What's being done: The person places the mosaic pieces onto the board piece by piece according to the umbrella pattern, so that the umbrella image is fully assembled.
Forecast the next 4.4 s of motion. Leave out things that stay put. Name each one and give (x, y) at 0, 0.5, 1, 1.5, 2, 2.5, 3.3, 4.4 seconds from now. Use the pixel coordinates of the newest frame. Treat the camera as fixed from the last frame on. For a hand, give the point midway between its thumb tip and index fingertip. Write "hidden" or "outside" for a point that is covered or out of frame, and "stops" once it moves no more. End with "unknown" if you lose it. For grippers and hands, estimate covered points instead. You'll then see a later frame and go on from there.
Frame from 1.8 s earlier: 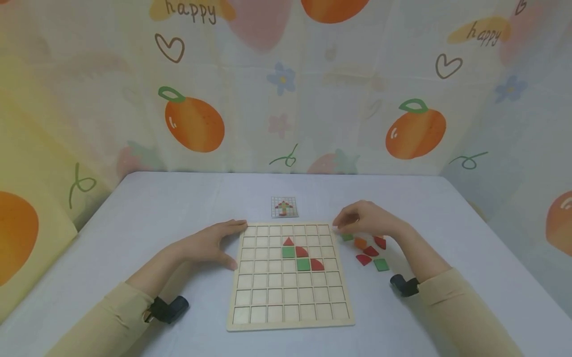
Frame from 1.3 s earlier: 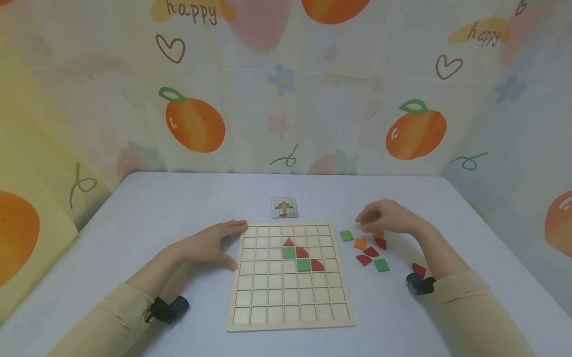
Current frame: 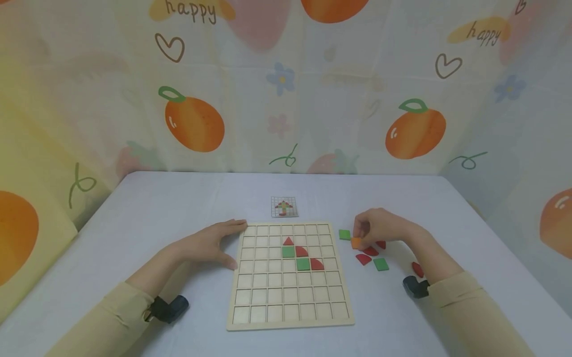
orange square tile: (357, 243) (354, 241) (339, 237) (315, 240) (296, 241) (287, 253) (289, 264) (289, 265)
right hand: (351, 243) (349, 238) (332, 235) (308, 238) (290, 238) (282, 247) (285, 259) (320, 232)

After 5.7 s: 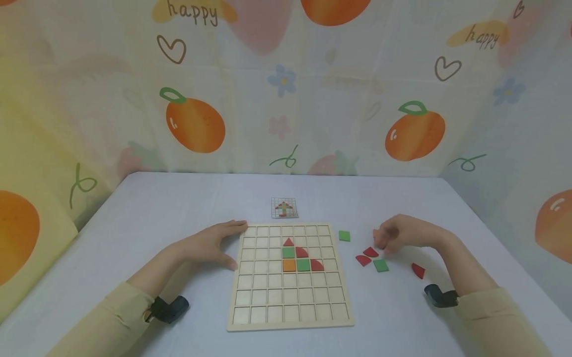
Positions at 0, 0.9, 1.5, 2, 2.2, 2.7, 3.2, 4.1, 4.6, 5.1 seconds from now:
green square tile: (381, 266) (376, 261) (368, 253) (343, 240) (329, 240) (300, 246) (280, 253) (276, 266) stops
right hand: (372, 250) (368, 261) (361, 248) (337, 237) (323, 238) (294, 244) (275, 249) (270, 262) (272, 253) (293, 232)

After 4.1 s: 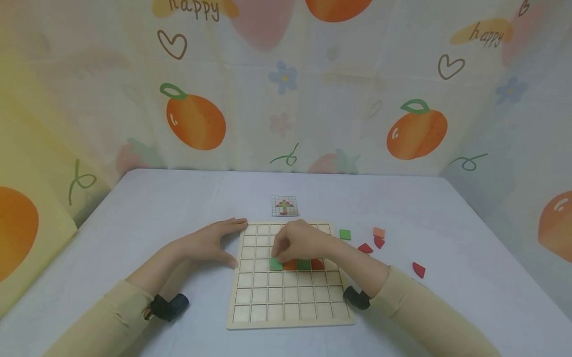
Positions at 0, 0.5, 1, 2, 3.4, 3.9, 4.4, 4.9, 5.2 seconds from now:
red quarter-circle tile: (366, 248) (366, 248) (366, 248) (366, 248) (362, 242) (344, 231) (316, 231) (290, 238) (280, 242)
right hand: (271, 260) (273, 251) (293, 230) (343, 227) (351, 241) (334, 229) (308, 228) (284, 236) (274, 239)

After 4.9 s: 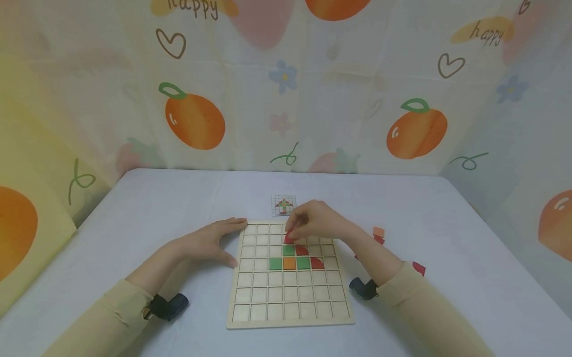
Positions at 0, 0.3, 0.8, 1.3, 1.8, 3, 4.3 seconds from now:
red quarter-circle tile: (290, 237) (279, 241) (276, 250) stops
right hand: (283, 235) (274, 238) (270, 243) (271, 246) (281, 236) (345, 242) (350, 252)

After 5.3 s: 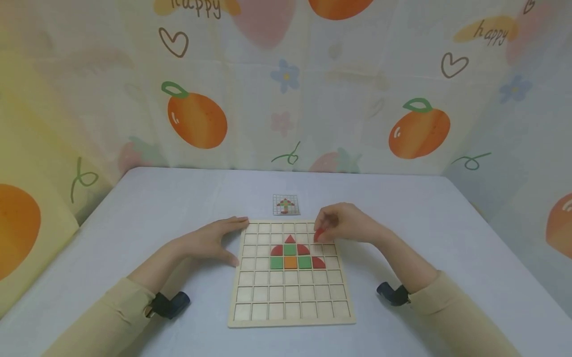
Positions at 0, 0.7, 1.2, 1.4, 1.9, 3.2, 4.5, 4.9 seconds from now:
red quarter-circle tile: (319, 235) (280, 240) (262, 259) stops
right hand: (312, 236) (275, 238) (258, 255) (258, 258) (258, 260) (327, 211) (393, 242) (385, 238)

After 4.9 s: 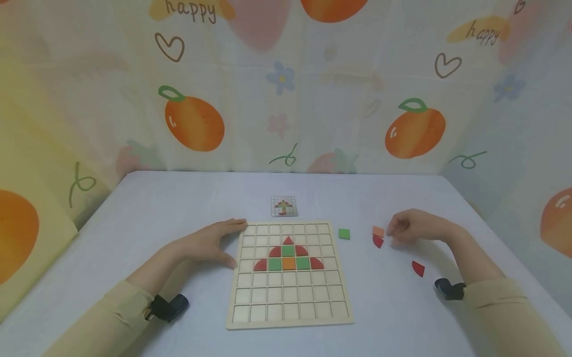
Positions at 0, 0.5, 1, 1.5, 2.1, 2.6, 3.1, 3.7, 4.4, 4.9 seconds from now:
lime green square tile: (344, 234) (344, 234) (344, 233) (341, 232) (309, 246) (293, 268) (291, 275) stops
right hand: (383, 237) (349, 232) (341, 233) (336, 229) (304, 243) (288, 262) (285, 270) (284, 269) (326, 223) (358, 214)

